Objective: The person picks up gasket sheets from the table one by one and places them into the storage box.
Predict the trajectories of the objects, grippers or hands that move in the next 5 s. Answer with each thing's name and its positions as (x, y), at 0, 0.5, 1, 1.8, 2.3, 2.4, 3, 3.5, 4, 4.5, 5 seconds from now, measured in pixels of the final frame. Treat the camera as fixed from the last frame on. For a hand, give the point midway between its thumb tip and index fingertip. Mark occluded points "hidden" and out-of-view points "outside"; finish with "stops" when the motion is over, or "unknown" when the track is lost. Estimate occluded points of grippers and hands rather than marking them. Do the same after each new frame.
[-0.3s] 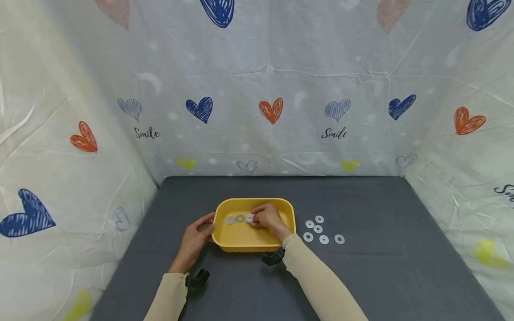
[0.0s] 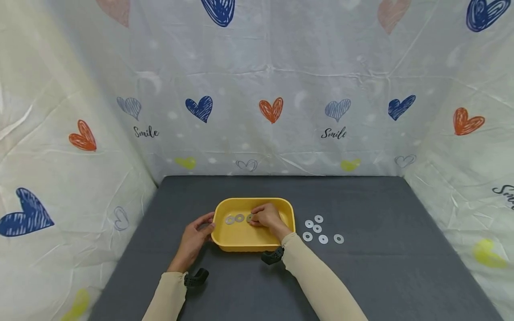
right hand: (237, 213) (238, 213) (239, 210) (259, 208) (277, 211) (280, 211) (301, 215) (311, 221) (317, 226) (321, 230) (322, 233)

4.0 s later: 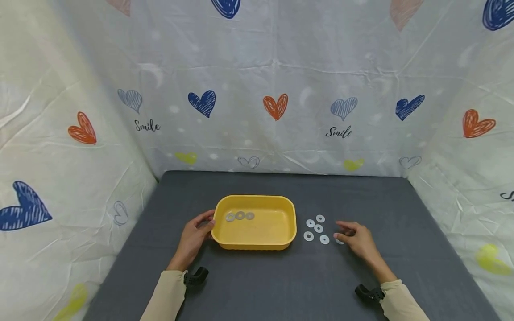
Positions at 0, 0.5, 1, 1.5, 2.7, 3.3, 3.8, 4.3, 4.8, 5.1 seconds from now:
silver metal washer: (340, 240) (340, 240) (340, 240) (339, 239) (341, 241) (340, 241) (340, 235) (330, 226) (323, 225) (318, 220)
right hand: (318, 226) (322, 230) (323, 233) (324, 235) (326, 237) (326, 235) (324, 230) (314, 221) (307, 218) (302, 215)

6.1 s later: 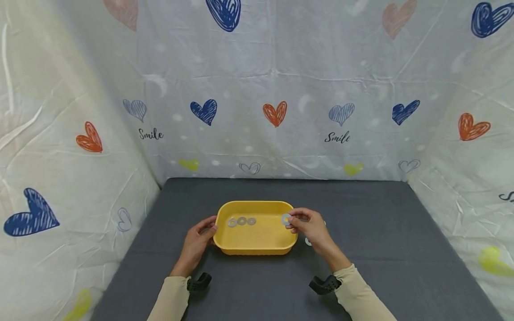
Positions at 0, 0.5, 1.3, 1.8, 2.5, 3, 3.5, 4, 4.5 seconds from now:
silver metal washer: (287, 219) (273, 218) (255, 215) (244, 215) (236, 220) (231, 225) (233, 232) stops
right hand: (273, 214) (260, 213) (243, 211) (233, 212) (224, 216) (221, 219) (221, 226) (223, 225) (226, 221)

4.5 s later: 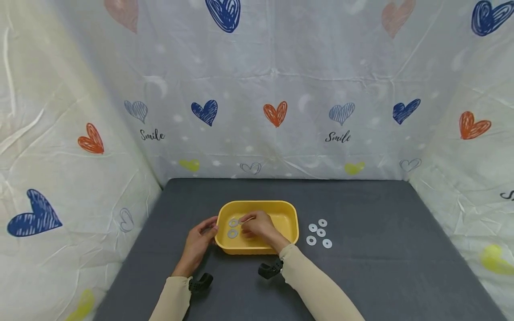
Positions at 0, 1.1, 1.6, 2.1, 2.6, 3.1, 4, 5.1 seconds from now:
right hand: (227, 221) (248, 216) (267, 217) (286, 219) (300, 221) (306, 218) stops

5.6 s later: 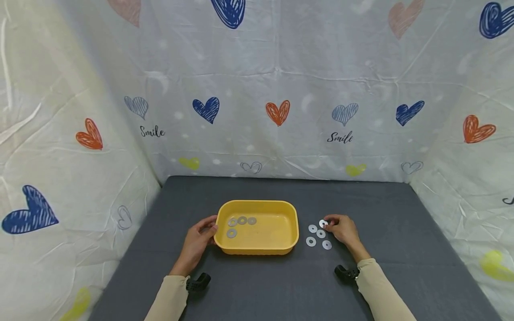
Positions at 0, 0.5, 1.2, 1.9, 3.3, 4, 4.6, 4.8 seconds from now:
silver metal washer: (324, 224) (327, 222) (328, 220) (321, 221) (306, 211) (293, 209) (282, 210) (278, 212)
right hand: (308, 221) (311, 219) (313, 216) (305, 216) (290, 206) (279, 205) (268, 206) (263, 208)

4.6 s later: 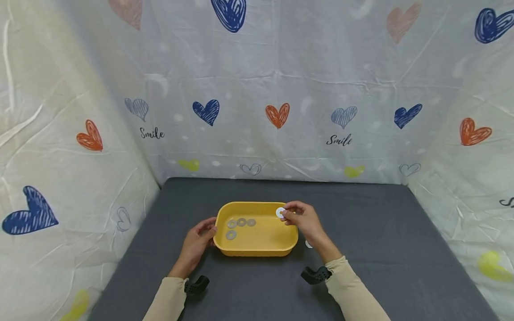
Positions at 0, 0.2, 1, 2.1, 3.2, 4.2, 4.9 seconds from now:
silver metal washer: (281, 212) (277, 214) (261, 218) (247, 226) (243, 231) stops
right hand: (267, 208) (262, 210) (247, 215) (234, 221) (232, 221) (263, 213) (289, 220)

